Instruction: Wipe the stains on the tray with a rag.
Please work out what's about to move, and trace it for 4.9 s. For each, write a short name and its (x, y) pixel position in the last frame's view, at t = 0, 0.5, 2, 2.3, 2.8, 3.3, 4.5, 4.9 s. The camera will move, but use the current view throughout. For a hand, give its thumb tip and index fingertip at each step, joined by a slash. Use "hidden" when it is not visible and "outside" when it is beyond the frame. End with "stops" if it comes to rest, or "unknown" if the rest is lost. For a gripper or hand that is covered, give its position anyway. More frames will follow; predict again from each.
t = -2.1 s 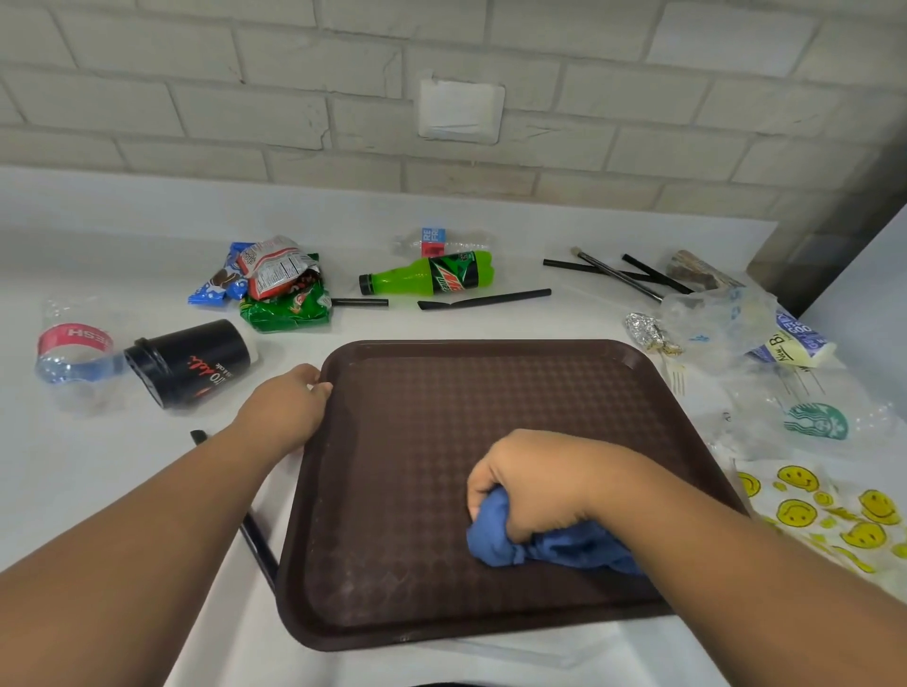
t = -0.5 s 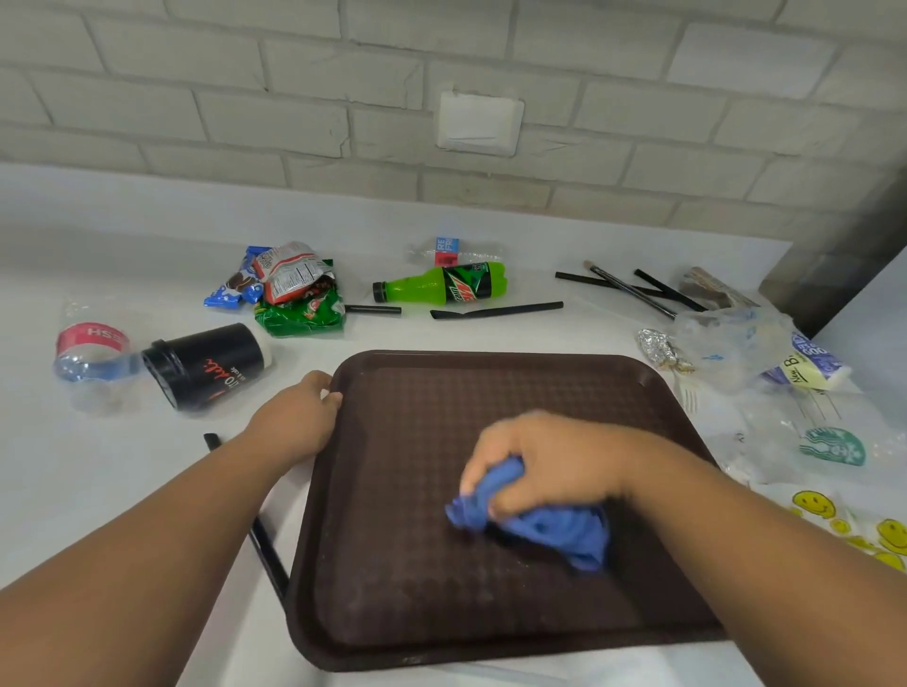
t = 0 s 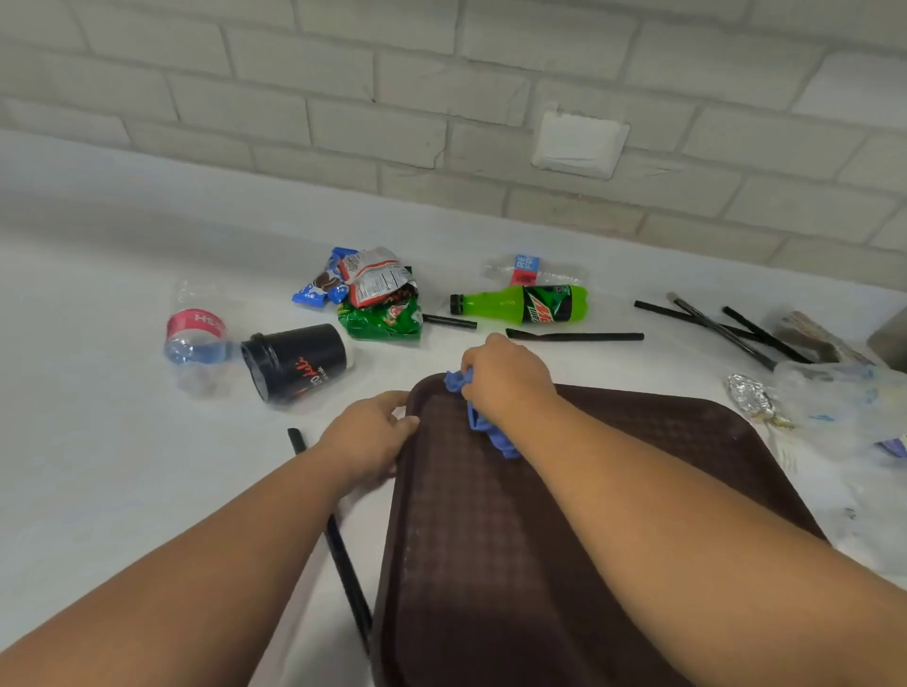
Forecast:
brown plastic tray: (588, 538) (588, 538) (588, 538) (588, 538) (588, 538) (588, 538) (584, 443) (536, 390)
blue rag: (485, 418) (454, 435) outside (688, 584) outside (804, 587) outside outside
left hand: (414, 415)/(422, 402) (411, 412)/(426, 392) (406, 407)/(418, 400) (408, 408)/(422, 403) (417, 412)/(412, 392) (419, 416)/(406, 413) (366, 360)/(362, 387) (334, 309)/(333, 327)
right hand: (475, 376)/(466, 368) (463, 397)/(458, 376) (567, 683)/(525, 683) (627, 569)/(603, 558) outside (768, 554)/(732, 536) (883, 391)/(850, 396) (840, 504)/(783, 480)

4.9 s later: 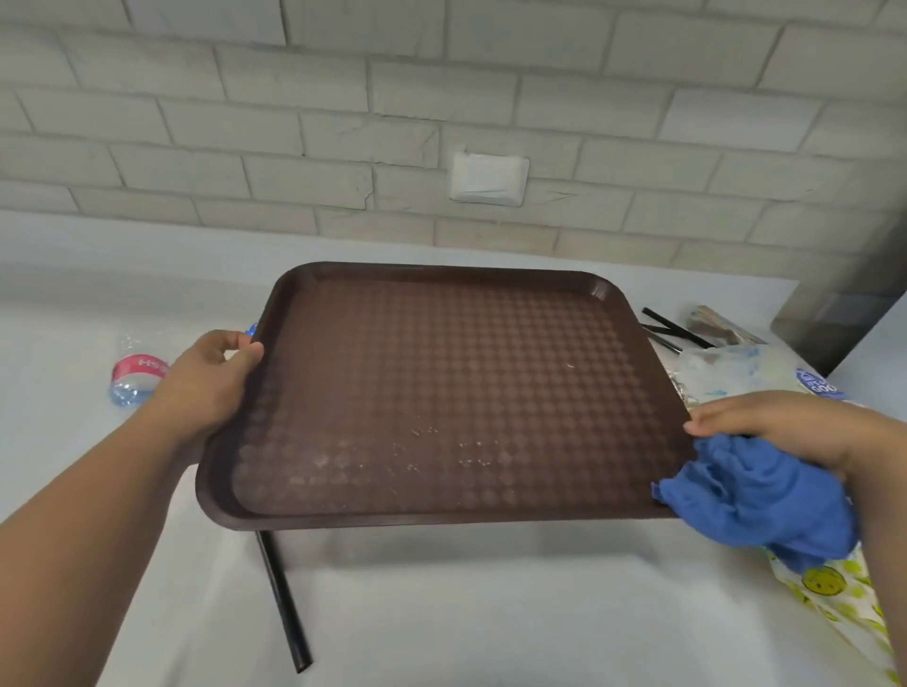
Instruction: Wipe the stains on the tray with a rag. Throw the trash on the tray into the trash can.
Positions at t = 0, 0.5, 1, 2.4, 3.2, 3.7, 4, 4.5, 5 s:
brown plastic tray: (453, 392) (420, 412) (446, 382) (354, 341) outside outside outside (9, 313) (21, 317)
blue rag: (762, 499) (689, 432) (598, 416) (618, 465) (163, 358) (96, 368) (173, 347) (196, 288) (247, 335)
left hand: (262, 337)/(263, 354) (229, 367)/(262, 338) (253, 345)/(278, 312) (138, 321)/(170, 329) unknown
right hand: (685, 451)/(671, 447) (641, 369)/(658, 349) (574, 373)/(565, 364) (578, 392)/(600, 392) (155, 305)/(141, 305) (52, 304)/(74, 321) (119, 279)/(148, 303) (158, 191)/(166, 221) (231, 201)/(235, 239)

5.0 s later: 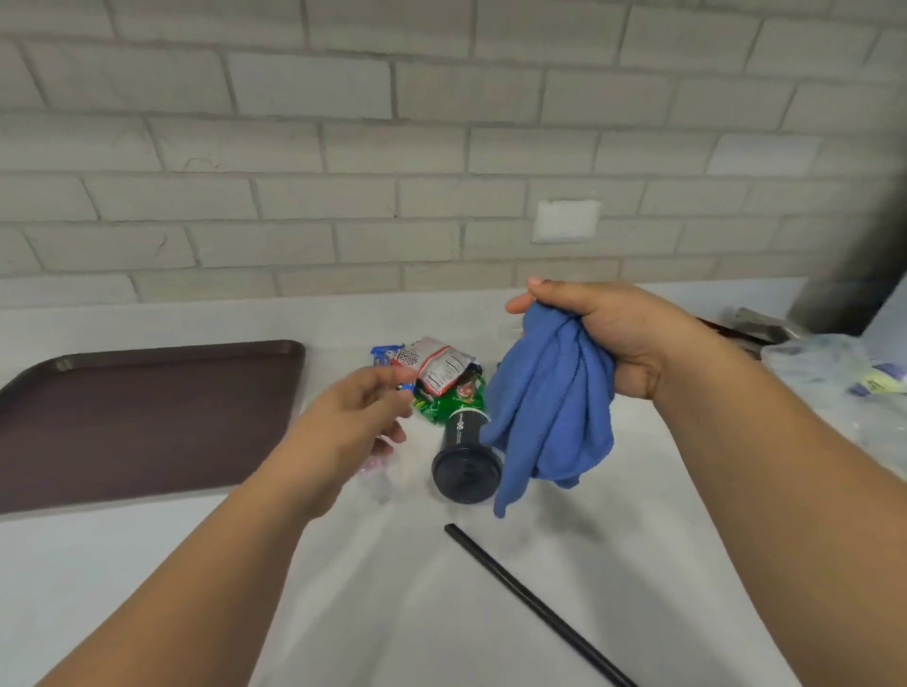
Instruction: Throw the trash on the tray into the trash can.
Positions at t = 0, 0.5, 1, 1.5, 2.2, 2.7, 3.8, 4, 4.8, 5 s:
blue rag: (550, 401) (842, 569) outside hidden hidden hidden hidden hidden hidden hidden
thick black straw: (539, 606) (539, 606) (539, 606) (539, 606) (539, 606) (539, 606) (539, 606) (530, 609) (736, 544) (726, 618)
black lidded coffee cup: (468, 456) (468, 456) (468, 456) (468, 456) (468, 456) (468, 456) (468, 456) (468, 456) (449, 444) (451, 446)
left hand: (407, 395)/(420, 377) (850, 573)/(806, 544) outside outside outside outside (477, 552)/(504, 534) (443, 522)/(457, 505) (492, 500)/(455, 435) (484, 495)/(460, 440)
right hand: (524, 278)/(507, 311) (842, 438)/(820, 455) outside unknown

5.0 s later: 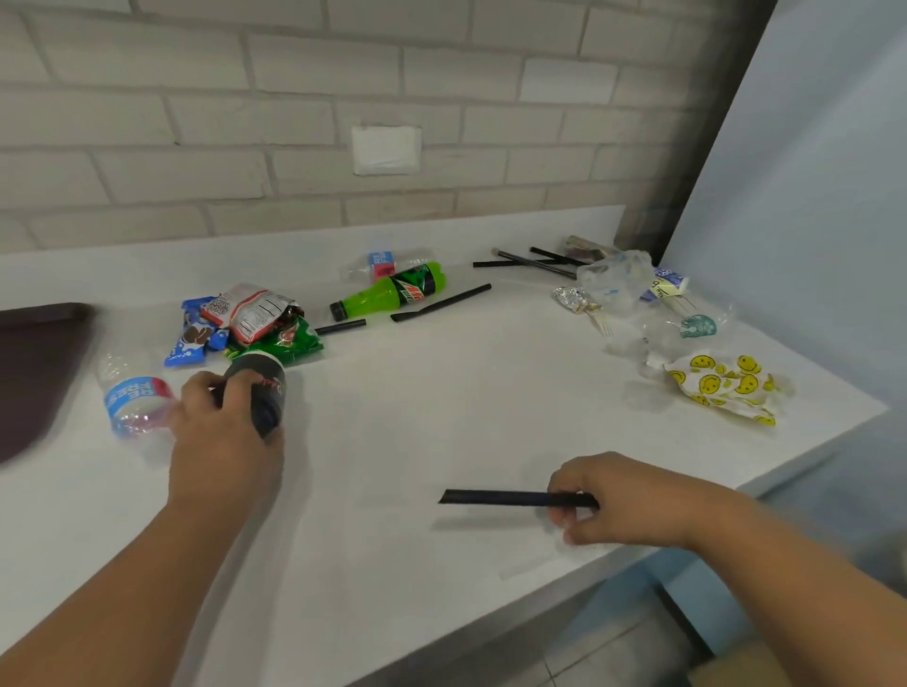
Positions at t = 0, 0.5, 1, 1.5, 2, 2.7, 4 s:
thick black straw: (517, 499) (515, 526) (519, 562) (829, 418) outside outside hidden
clear plastic straw: (553, 561) (553, 561) (530, 580) hidden hidden hidden hidden
black lidded coffee cup: (255, 391) (336, 413) (395, 432) (544, 427) (783, 461) (843, 502) outside
left hand: (284, 433)/(251, 382) (348, 449)/(326, 388) (403, 460)/(386, 403) (540, 465)/(518, 403) (804, 494)/(722, 423) (855, 524)/(769, 455) outside
right hand: (561, 531)/(553, 522) (564, 566)/(547, 515) (569, 555)/(565, 535) (856, 456)/(851, 456) outside outside outside

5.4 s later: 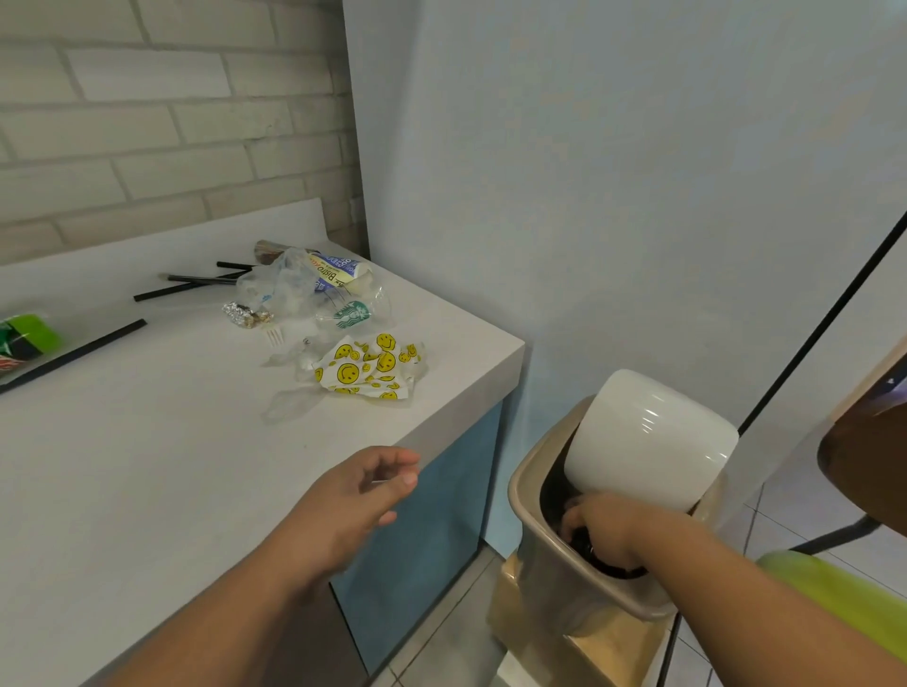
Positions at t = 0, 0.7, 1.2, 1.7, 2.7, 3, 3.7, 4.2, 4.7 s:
smiley-face paper wrapper: (368, 367) (368, 367) (368, 367) (366, 380) (170, 384) (181, 392) (314, 401) (359, 414) (417, 437)
small clear plastic wrapper: (300, 363) (300, 363) (300, 363) (300, 363) (300, 363) (307, 393) (532, 403) (553, 507) (554, 514)
white trash can swing lid: (652, 443) (624, 463) (624, 463) (624, 463) (624, 463) (624, 463) (624, 463) (654, 445) (647, 448)
left hand: (411, 477)/(419, 458) (351, 468)/(353, 452) (251, 433)/(261, 418) (255, 404)/(255, 380) (164, 395)/(152, 367) (172, 404)/(162, 374) (309, 415)/(304, 383) (356, 426)/(351, 391) (412, 452)/(410, 415)
right hand: (599, 537)/(558, 537) (532, 488)/(527, 499) (390, 406)/(380, 354) (388, 394)/(377, 395) (298, 407)/(302, 342) (320, 399)/(300, 376) (544, 401)/(523, 400) (572, 523)/(563, 494) (554, 510)/(553, 479)

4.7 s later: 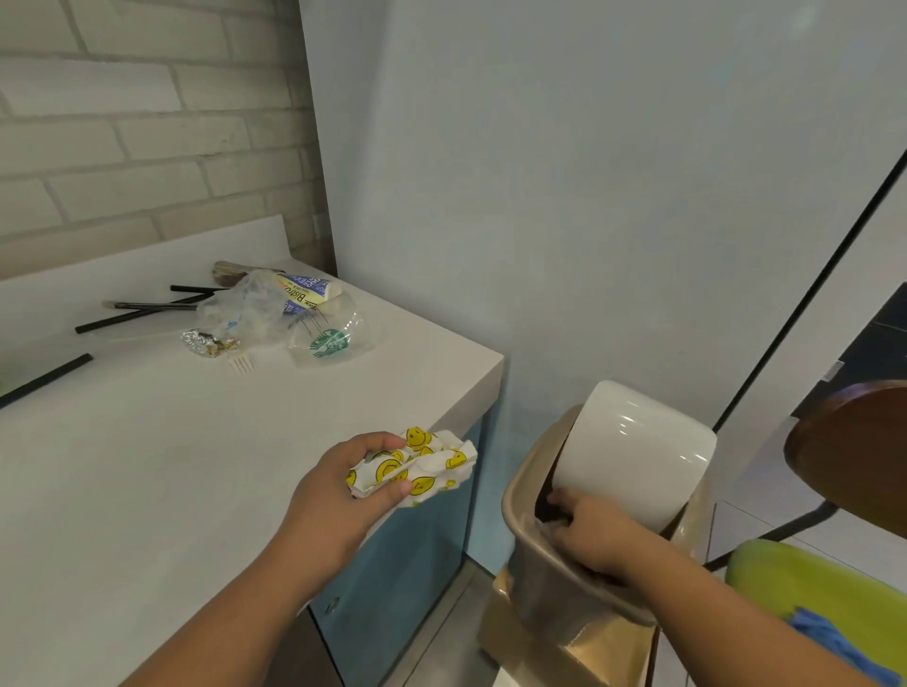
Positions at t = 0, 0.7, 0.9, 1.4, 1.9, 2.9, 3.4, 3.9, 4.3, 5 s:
smiley-face paper wrapper: (411, 466) (540, 487) (572, 497) (574, 524) hidden hidden hidden hidden hidden hidden
clear Starbucks cup: (329, 334) (329, 334) (329, 334) (329, 334) (329, 334) (329, 330) (305, 341) (198, 397) (161, 406) (166, 407)
crumpled clear plastic bag with blue print: (244, 309) (244, 309) (244, 309) (244, 309) (244, 309) (244, 309) (244, 309) (244, 309) (237, 309) (285, 360)
white trash can swing lid: (633, 456) (634, 488) (634, 488) (640, 449) (629, 481) hidden hidden hidden hidden hidden
left hand: (409, 483)/(404, 444) (547, 518)/(551, 469) (568, 551)/(565, 462) (479, 496)/(485, 461) (399, 484)/(410, 464) (191, 399)/(200, 386) (192, 382)/(197, 364) (171, 389)/(176, 381) (136, 396)/(141, 395) (138, 403)/(140, 393)
right hand: (550, 527)/(545, 494) (565, 468)/(554, 446) (600, 485)/(589, 461) (582, 539)/(560, 519) (540, 480)/(538, 497) (338, 329)/(369, 294) (335, 335)/(327, 340) (227, 344)/(208, 335) (236, 326)/(234, 272) (281, 369)/(281, 360)

